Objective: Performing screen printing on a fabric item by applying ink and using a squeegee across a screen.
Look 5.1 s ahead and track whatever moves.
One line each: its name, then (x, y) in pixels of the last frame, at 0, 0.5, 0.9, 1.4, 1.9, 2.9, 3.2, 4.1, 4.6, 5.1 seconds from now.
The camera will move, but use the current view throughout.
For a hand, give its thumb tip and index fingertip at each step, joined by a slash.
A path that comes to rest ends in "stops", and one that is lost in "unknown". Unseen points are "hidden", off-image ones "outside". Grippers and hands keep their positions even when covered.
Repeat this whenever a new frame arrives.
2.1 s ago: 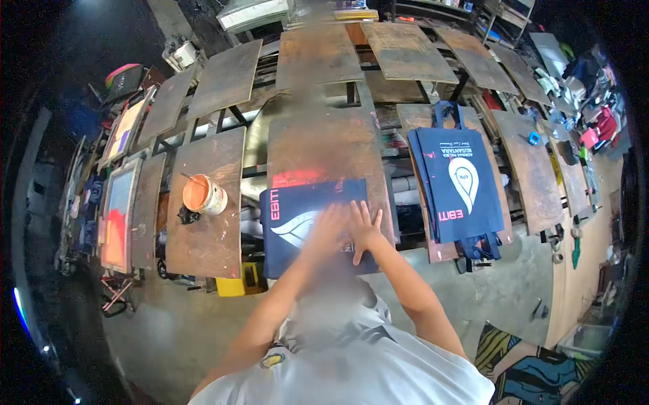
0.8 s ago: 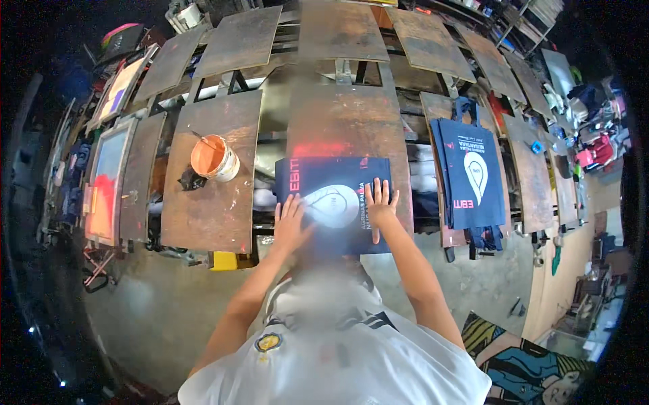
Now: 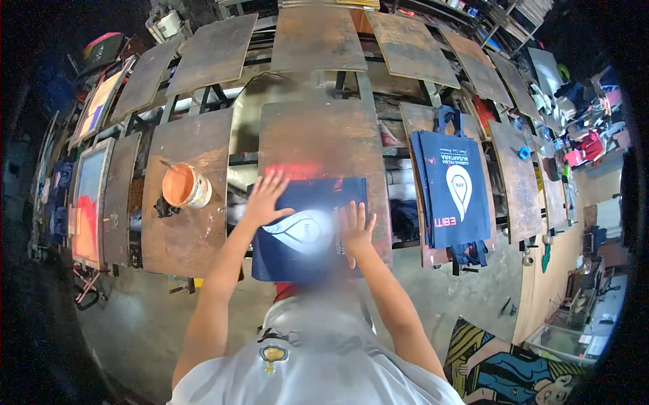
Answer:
left hand: (292, 214)/(286, 179) (314, 211)/(311, 186) (303, 248)/(287, 229) (260, 248)/(253, 248) (259, 245)/(259, 250) (262, 241)/(254, 246) (262, 242)/(258, 248) (252, 271)/(258, 272) (211, 318)/(219, 314) (196, 401)/(195, 400)
right hand: (350, 250)/(342, 209) (350, 265)/(340, 210) (350, 268)/(343, 210) (351, 265)/(343, 208) (343, 279)/(330, 256) (344, 266)/(329, 252) (343, 262)/(331, 249) (310, 248)/(306, 224) (254, 283)/(254, 264) outside/(194, 402)

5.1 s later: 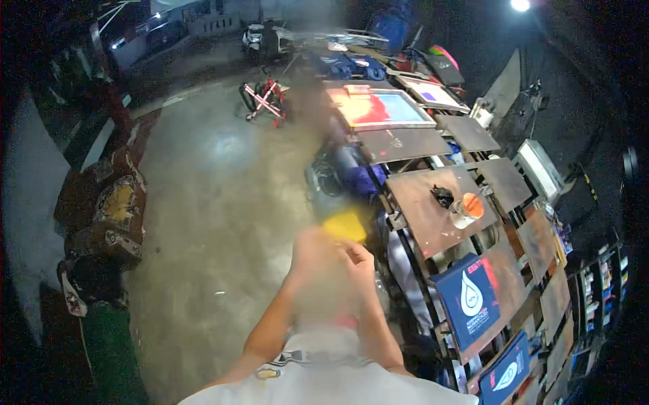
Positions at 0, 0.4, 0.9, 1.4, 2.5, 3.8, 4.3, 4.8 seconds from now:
left hand: (336, 241)/(331, 240) (298, 207)/(295, 208) (285, 143)/(283, 141) (279, 123)/(276, 123) (305, 98)/(306, 97) (339, 90)/(332, 99) (340, 91)/(334, 102) (345, 88)/(342, 97)
right hand: (338, 250)/(337, 239) (301, 210)/(301, 205) (287, 140)/(289, 138) (279, 119)/(283, 118) (305, 96)/(307, 98) (368, 136)/(375, 149) (369, 135)/(369, 146) (367, 132)/(367, 143)

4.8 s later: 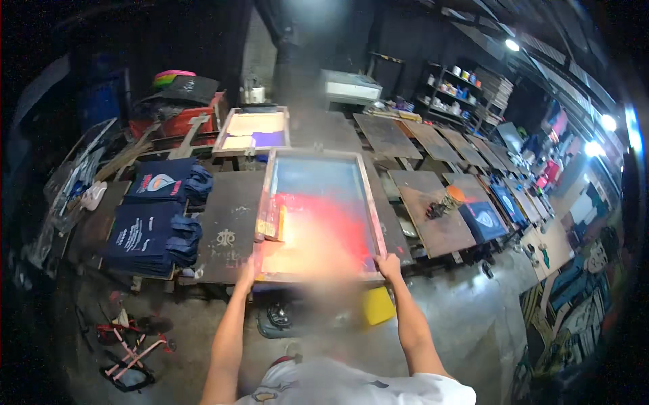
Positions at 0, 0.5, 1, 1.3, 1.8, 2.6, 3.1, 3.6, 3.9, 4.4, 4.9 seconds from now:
wooden printing screen with squeegee: (318, 211) (408, 223) (498, 266) (513, 276) (516, 257) (512, 225) (492, 206) (474, 202) (471, 199) (467, 205) (467, 205)
left hand: (251, 254)/(254, 265) (330, 242)/(329, 252) (444, 269)/(434, 278) (469, 273)/(457, 281) (481, 251)/(471, 258) (488, 223)/(480, 230) (484, 223)/(475, 230) (474, 222)/(468, 231) (469, 219)/(463, 227) (463, 228)/(457, 233) (468, 228)/(461, 237)
right hand: (375, 256)/(383, 261) (445, 287)/(449, 293) (504, 328)/(503, 333) (514, 336)/(513, 341) (520, 308)/(519, 314) (526, 265)/(525, 270) (516, 237)/(516, 240) (503, 223)/(504, 226) (501, 217)/(503, 221) (499, 221)/(500, 225) (499, 223)/(499, 225)

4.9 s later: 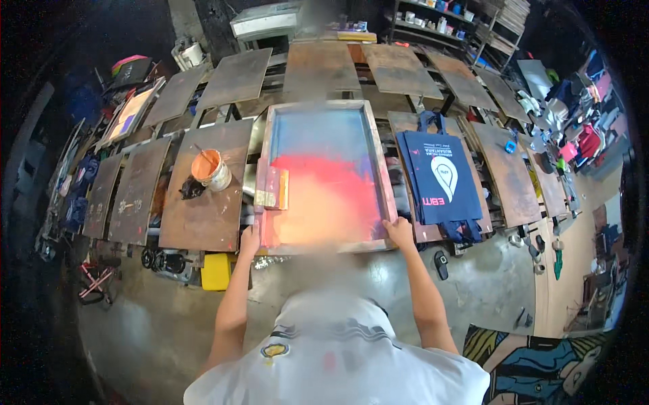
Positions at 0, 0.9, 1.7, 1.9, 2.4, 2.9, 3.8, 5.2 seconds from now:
white bucket of orange ink: (211, 169) (211, 169) (211, 169) (211, 169) (211, 169) (211, 169) (217, 169) (213, 187)
ink-coated stirring stick: (202, 153) (202, 153) (202, 153) (202, 153) (202, 153) (202, 153) hidden (228, 181)
left hand: (254, 221)/(257, 230) (252, 225)/(258, 232) (256, 228)/(252, 233) (254, 230)/(252, 235) (247, 228)/(245, 229) (212, 209)/(206, 203) (222, 188)/(204, 165) (223, 222)/(210, 208)
right hand: (383, 221)/(393, 225) (382, 226)/(393, 221) (384, 224)/(394, 220) (382, 225)/(395, 219) (313, 185)/(320, 174) (215, 142)/(217, 132) (219, 156)/(222, 150) (245, 175)/(247, 173)

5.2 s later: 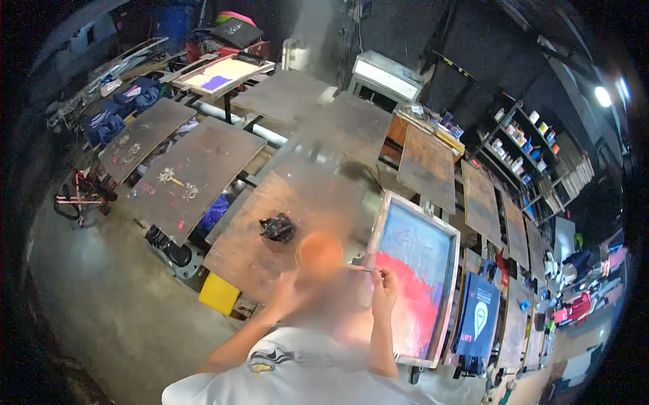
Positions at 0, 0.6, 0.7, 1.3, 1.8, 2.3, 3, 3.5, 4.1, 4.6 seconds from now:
ink-coated stirring stick: (357, 268) (357, 262) (363, 261) (371, 281) (411, 281) (428, 294) (395, 335) (397, 332) (402, 330) (402, 332)
left hand: (314, 293)/(304, 269) (309, 299)/(307, 289) (310, 299)/(307, 290) (302, 301)/(301, 291) (312, 307)/(313, 300) (340, 315)/(339, 300) (339, 307)/(332, 299) (334, 305)/(328, 300) stops
right hand: (375, 271)/(376, 268) (386, 279)/(384, 278) (387, 281)/(385, 280) (371, 288)/(368, 287) (416, 306)/(402, 316) (418, 324)/(413, 329) (400, 341)/(401, 337) (400, 336)/(402, 333) (410, 335)/(412, 329) (408, 338)/(408, 334)

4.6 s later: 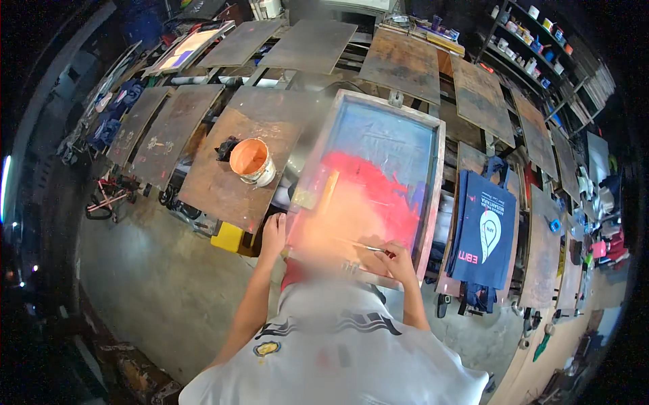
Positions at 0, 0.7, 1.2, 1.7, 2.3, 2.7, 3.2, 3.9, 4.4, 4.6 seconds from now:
ink-coated stirring stick: (365, 246) (358, 250) (372, 247) (343, 194) (261, 150) hidden hidden hidden hidden hidden
left hand: (282, 216)/(283, 216) (281, 215)/(280, 216) (283, 214)/(283, 219) (291, 228)/(292, 226) (257, 210)/(261, 205) (252, 204)/(256, 198) (252, 203)/(254, 196) (245, 182)/(237, 158) (253, 185)/(249, 146) (262, 181)/(248, 146)
right hand: (377, 255)/(378, 250) (378, 257)/(375, 262) (393, 252)/(385, 261) (379, 210)/(365, 231) (268, 139)/(280, 148) (257, 147)/(270, 148) (255, 148)/(269, 147) (264, 151)/(273, 150) (265, 152)/(277, 152) (274, 149)/(285, 150)

